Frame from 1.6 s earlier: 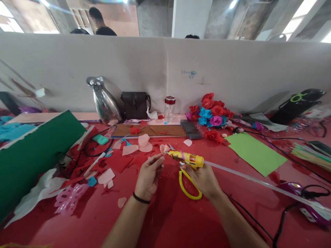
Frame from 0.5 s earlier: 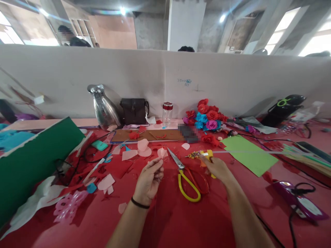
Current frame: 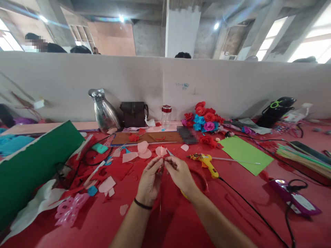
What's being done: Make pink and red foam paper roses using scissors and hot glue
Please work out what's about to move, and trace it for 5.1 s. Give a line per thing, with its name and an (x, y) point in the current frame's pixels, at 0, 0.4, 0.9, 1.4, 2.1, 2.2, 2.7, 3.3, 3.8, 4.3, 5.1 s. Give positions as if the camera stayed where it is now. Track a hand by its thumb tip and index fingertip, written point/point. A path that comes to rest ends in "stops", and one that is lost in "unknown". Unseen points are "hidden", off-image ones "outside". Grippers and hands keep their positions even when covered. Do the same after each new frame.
yellow hot glue gun: (205, 162) (205, 162) (205, 162) (205, 162) (205, 162) (205, 162) (205, 162) (205, 162) (205, 162) (205, 162) (205, 153)
pink and red foam rose on wire stem: (161, 152) (160, 151) (164, 151) (164, 153) (163, 154) (162, 154) (164, 154) (154, 144) (156, 136) (166, 146) (164, 156)
left hand: (163, 161)/(160, 158) (164, 161)/(161, 158) (165, 160)/(164, 159) (163, 160)/(161, 159) (164, 162)/(157, 157) (165, 164)/(160, 158) (166, 164)/(165, 162) (158, 153)/(157, 154) (161, 147)/(159, 148) (166, 155)/(164, 155) (164, 164)/(163, 163)
right hand: (163, 163)/(160, 163) (162, 161)/(162, 163) (168, 162)/(168, 164) (167, 163)/(167, 165) (165, 165)/(165, 167) (165, 165)/(165, 166) (165, 165)/(164, 167) (174, 165)/(171, 161) (200, 179)/(199, 175) (211, 167)/(212, 166) (203, 154)/(203, 158)

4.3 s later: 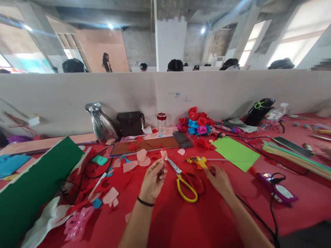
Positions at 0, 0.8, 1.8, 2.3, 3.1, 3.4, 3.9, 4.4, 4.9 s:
yellow hot glue gun: (200, 162) (200, 157) (181, 169) (179, 170) (199, 160) (200, 163) stops
pink and red foam rose on wire stem: (164, 154) (164, 163) (164, 167) (164, 167) (161, 156) (162, 154) (167, 157) stops
left hand: (165, 163)/(163, 163) (163, 170)/(162, 170) (162, 171)/(162, 172) (162, 172)/(162, 172) (160, 165)/(158, 164) (162, 165)/(160, 163) (166, 166)/(165, 163) stops
right hand: (207, 169)/(208, 167) (198, 158)/(199, 161) (179, 174)/(182, 177) (178, 175)/(181, 175) (198, 162)/(202, 167) (177, 160)/(175, 160) (168, 162)/(166, 162) (168, 163)/(167, 162) (169, 164)/(169, 162)

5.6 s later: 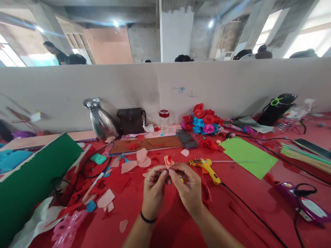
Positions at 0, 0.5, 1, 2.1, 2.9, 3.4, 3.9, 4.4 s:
pink and red foam rose on wire stem: (169, 161) (158, 156) (159, 161) (118, 161) (127, 161) (127, 160) (117, 160) (158, 170)
scissors with yellow and red handles: (183, 179) (183, 179) (183, 179) (183, 181) (153, 175) (148, 172) (147, 173) (189, 194)
left hand: (167, 173)/(165, 169) (158, 165)/(156, 162) (158, 170)/(160, 168) (116, 166)/(113, 168) (128, 163)/(126, 164) (126, 163)/(125, 164) (117, 163)/(114, 165) (156, 172)/(159, 173)
right hand: (171, 172)/(169, 170) (163, 177)/(160, 175) (162, 180)/(158, 178) (188, 195)/(187, 181) (153, 175)/(153, 181) (146, 171)/(146, 183) (144, 176)/(144, 179) (196, 199)/(187, 188)

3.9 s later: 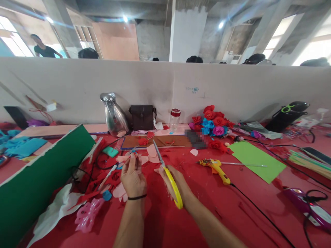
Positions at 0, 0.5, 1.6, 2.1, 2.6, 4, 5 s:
pink and red foam rose on wire stem: (134, 153) (173, 166) (184, 165) (180, 167) (178, 168) (177, 164) (157, 152)
scissors with yellow and red handles: (164, 167) (201, 190) (208, 193) stops
left hand: (133, 156)/(131, 158) (171, 167)/(174, 168) (183, 174)/(181, 167) (184, 174)/(183, 171) (183, 173)/(182, 171) (184, 173)/(183, 169) (160, 162)/(158, 161)
right hand: (161, 170)/(158, 174) (208, 196)/(198, 185) (184, 174)/(179, 173) (186, 174)/(178, 174) (187, 176)/(179, 175) (184, 179)/(179, 178) (182, 176)/(176, 177)

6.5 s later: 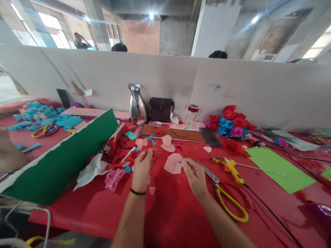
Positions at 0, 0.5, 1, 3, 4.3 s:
pink and red foam rose on wire stem: (140, 143) hidden hidden (161, 137) (157, 134)
pink foam petal: (173, 164) (178, 181) (156, 181) (175, 155) (177, 160)
pink foam petal: (169, 147) (169, 147) hidden (180, 152) (172, 146)
left hand: (154, 149)/(157, 153) (173, 175)/(170, 170) (152, 175)/(152, 178) (170, 149)/(168, 145) (176, 143)/(172, 145)
right hand: (182, 162)/(179, 162) (181, 176)/(177, 171) (157, 146)/(153, 147) (191, 153)/(189, 156) (183, 155)/(182, 158)

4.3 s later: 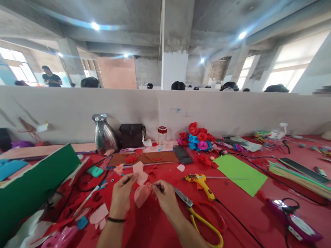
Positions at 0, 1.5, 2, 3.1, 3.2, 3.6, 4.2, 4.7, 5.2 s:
pink and red foam rose on wire stem: (119, 169) (140, 167) (139, 170) (92, 175) (95, 174) (102, 171) (138, 169) (143, 171) (149, 170)
pink foam petal: (141, 196) (148, 189) (149, 193) (114, 178) (113, 183) (113, 196) stops
pink foam petal: (138, 168) (163, 178) (152, 181) (139, 169) stops
pink foam petal: (142, 178) hidden hidden (141, 179) (141, 179) (141, 179) (142, 179) (160, 173) (157, 177)
pink foam petal: hidden hidden hidden (140, 194) (140, 194) (140, 194) (154, 187) (153, 180) (159, 195)
left hand: (141, 175)/(139, 177) (148, 175)/(148, 176) (151, 178)/(149, 179) (113, 176)/(110, 178) unknown
right hand: (152, 186)/(152, 190) (163, 177)/(164, 179) (157, 185)/(158, 183) (161, 188)/(157, 191) (161, 192)/(156, 193) (155, 202)/(149, 193) (165, 181)/(164, 183) (164, 180)/(165, 178) (162, 190)/(157, 190)

